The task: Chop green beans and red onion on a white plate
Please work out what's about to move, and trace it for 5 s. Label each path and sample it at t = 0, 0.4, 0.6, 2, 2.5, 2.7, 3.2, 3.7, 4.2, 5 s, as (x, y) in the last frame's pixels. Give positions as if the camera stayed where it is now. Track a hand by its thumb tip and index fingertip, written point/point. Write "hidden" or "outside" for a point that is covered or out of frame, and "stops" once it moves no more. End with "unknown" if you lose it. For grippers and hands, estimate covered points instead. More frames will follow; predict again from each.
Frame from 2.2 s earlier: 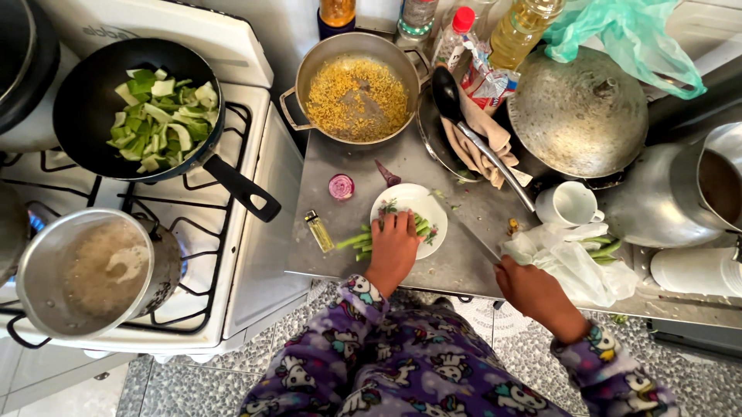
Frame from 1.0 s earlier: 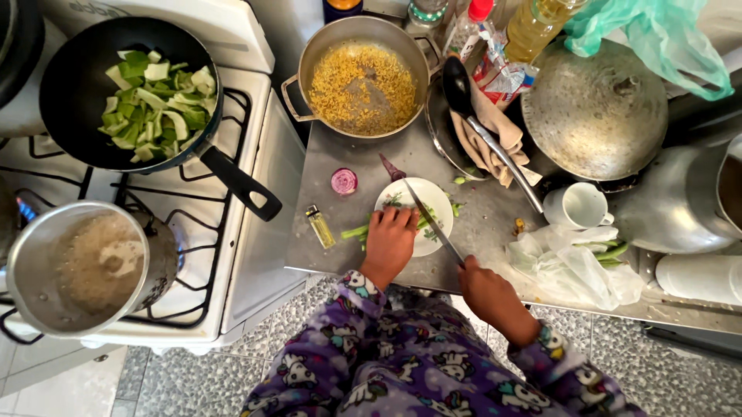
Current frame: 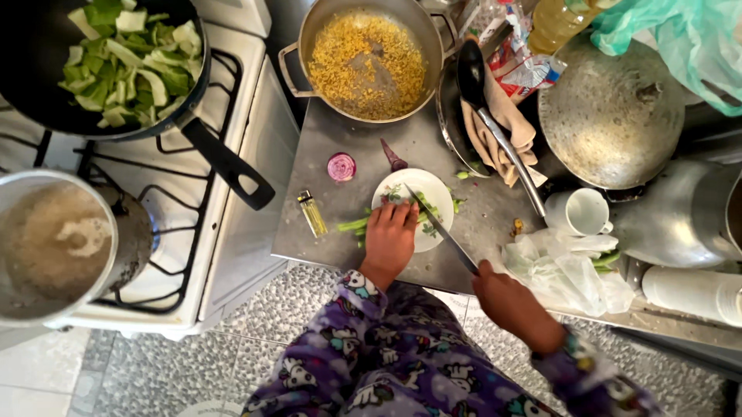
kitchen knife: (457, 250) (466, 251) (481, 256) (458, 248) (466, 253) (455, 246) (459, 244) (475, 253) (458, 247) (466, 258)
bunch of green beans: (386, 221) (392, 222) (397, 224) (403, 216) (406, 214) (409, 212) (409, 208) (414, 206) (415, 207) (425, 204)
left hand: (419, 221)/(417, 205) (420, 220)/(420, 205) (419, 219)/(418, 204) (418, 224)/(411, 209) (416, 225)/(410, 214) (416, 224)/(411, 217) (417, 223)/(412, 214) (426, 228)/(421, 214) (415, 233)/(409, 211) (411, 226)/(410, 218)
right hand: (472, 281)/(480, 283) (482, 282)/(488, 277) (520, 296)/(512, 282) (469, 274)/(479, 273) (484, 280)/(496, 283) (471, 273)/(481, 274) (476, 273)/(486, 269) (481, 276)/(494, 283) (471, 273)/(481, 278) (481, 288)/(491, 289)

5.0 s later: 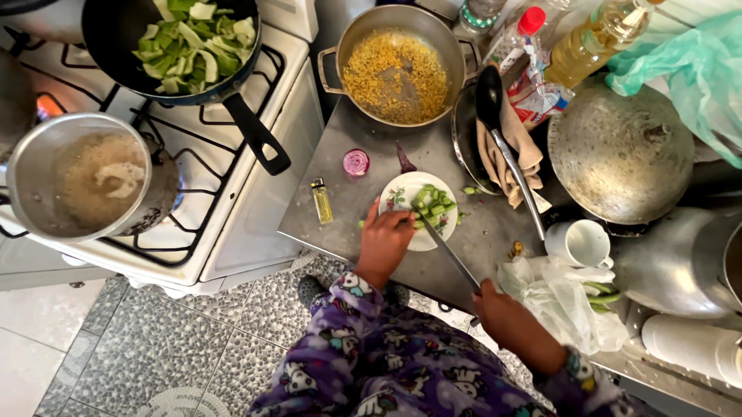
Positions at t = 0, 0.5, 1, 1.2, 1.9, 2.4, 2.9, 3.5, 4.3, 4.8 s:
kitchen knife: (461, 268) (462, 273) (464, 268) (475, 279) (479, 271) (480, 272) (471, 271) (474, 263) (488, 263) (514, 262)
bunch of green beans: (429, 208) (429, 211) (429, 209) (428, 210) (424, 205) (423, 204) (423, 206) (424, 208) (422, 211) (408, 214)
left hand: (414, 228)/(413, 220) (413, 233)/(414, 220) (413, 235)/(412, 219) (410, 226)/(409, 212) (404, 221)/(401, 216) (401, 220)/(401, 223) (406, 228)/(405, 230) (404, 228)/(404, 231) (424, 234)/(419, 216) (448, 216)/(449, 215)
right hand: (472, 298)/(482, 302) (490, 314)/(483, 297) (496, 307)/(486, 293) (512, 318)/(499, 300) (512, 307)/(503, 290) (511, 301)/(504, 293) (499, 304)/(497, 297) (507, 292)/(501, 288) (497, 295)/(499, 282) (510, 297)/(511, 303)

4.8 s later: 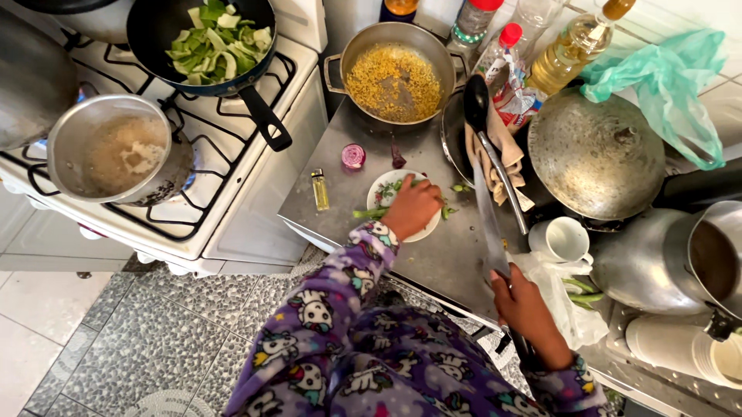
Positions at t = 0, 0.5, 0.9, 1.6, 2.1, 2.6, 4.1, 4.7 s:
kitchen knife: (494, 246) (487, 248) (435, 245) (432, 243) (438, 254) (446, 256) (425, 244) (432, 243)
left hand: (437, 209)/(438, 208) (395, 207)/(387, 194) (399, 222)/(397, 203) (401, 223)/(401, 212) (397, 223)/(392, 209) (397, 214)/(395, 211) (394, 217)/(394, 214) (396, 211)/(393, 214)
right hand: (490, 277)/(491, 286) (483, 283)/(488, 288) (446, 274)/(447, 271) (440, 270)/(446, 269) (450, 284)/(460, 287) (477, 296)/(469, 285) (434, 272)/(439, 275) (440, 270)/(450, 274)

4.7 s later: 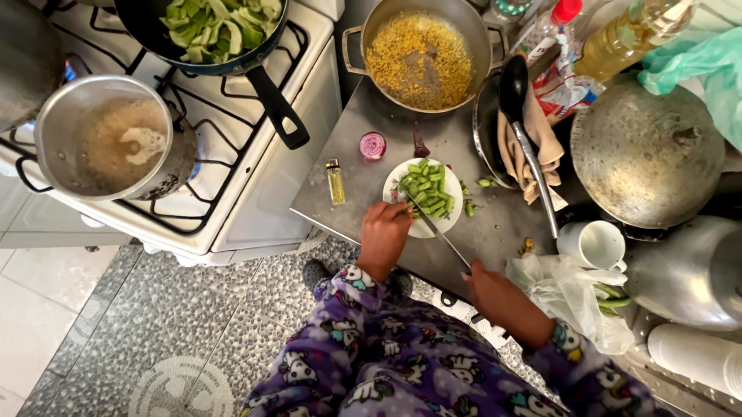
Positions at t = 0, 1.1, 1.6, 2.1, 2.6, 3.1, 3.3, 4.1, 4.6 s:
kitchen knife: (453, 249) (514, 332) (606, 370) (578, 376) (532, 383) (516, 348) (504, 316) (533, 319) (552, 340)
left hand: (415, 212)/(412, 215) (417, 217)/(414, 210) (412, 218)/(415, 211) (411, 210)/(412, 203) (400, 214)/(398, 206) (404, 213)/(399, 208) (407, 215)/(401, 216) (406, 214)/(401, 214) (401, 210)/(399, 202)
right hand: (462, 280)/(470, 283) (491, 299)/(493, 290) (528, 291)/(524, 291) (490, 295)/(490, 285) (469, 293)/(472, 292) (463, 288)/(467, 289) (463, 281)/(466, 280) (496, 294)/(495, 290) (516, 291)/(506, 281)

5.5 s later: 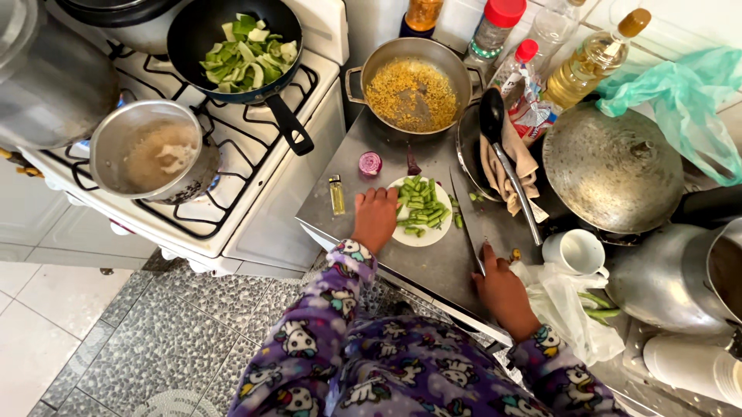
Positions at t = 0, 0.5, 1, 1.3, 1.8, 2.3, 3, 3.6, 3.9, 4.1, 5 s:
small white floral plate: (417, 211) (417, 211) (417, 211) (417, 211) (417, 211) (417, 211) (419, 210) (327, 90) (220, 2) outside outside
bunch of green beans: (420, 205) (420, 204) (420, 206) (420, 206) (414, 205) (418, 206) (418, 207) (330, 82) outside outside (253, 61)
left hand: (400, 204)/(392, 197) (409, 210)/(404, 210) (403, 212)/(392, 204) (408, 210)/(401, 204) (409, 212)/(415, 207) (408, 209)/(405, 197) (387, 214)/(384, 207) (268, 91)/(260, 70) outside outside outside
right hand: (475, 276)/(488, 246) (470, 267)/(482, 243) (467, 274)/(470, 251) (465, 266)/(465, 246) (416, 214)/(413, 200) (433, 207)/(436, 188) (444, 210)/(446, 197) (365, 95)/(366, 65) outside outside (247, 25)/(223, 16)

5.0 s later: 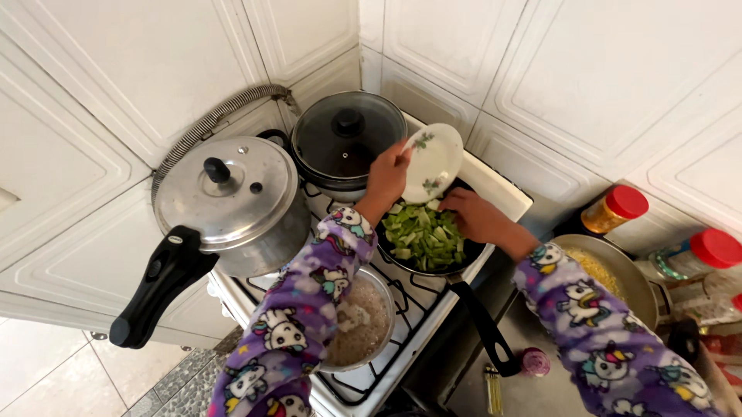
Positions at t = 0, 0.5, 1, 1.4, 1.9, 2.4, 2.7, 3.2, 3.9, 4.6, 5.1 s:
small white floral plate: (430, 163) (468, 181) outside outside outside stops
left hand: (411, 148)/(408, 136) (447, 166)/(445, 155) outside outside outside outside outside outside outside outside outside
right hand: (454, 216)/(435, 205) (518, 210)/(516, 199) outside outside outside outside outside outside outside outside outside

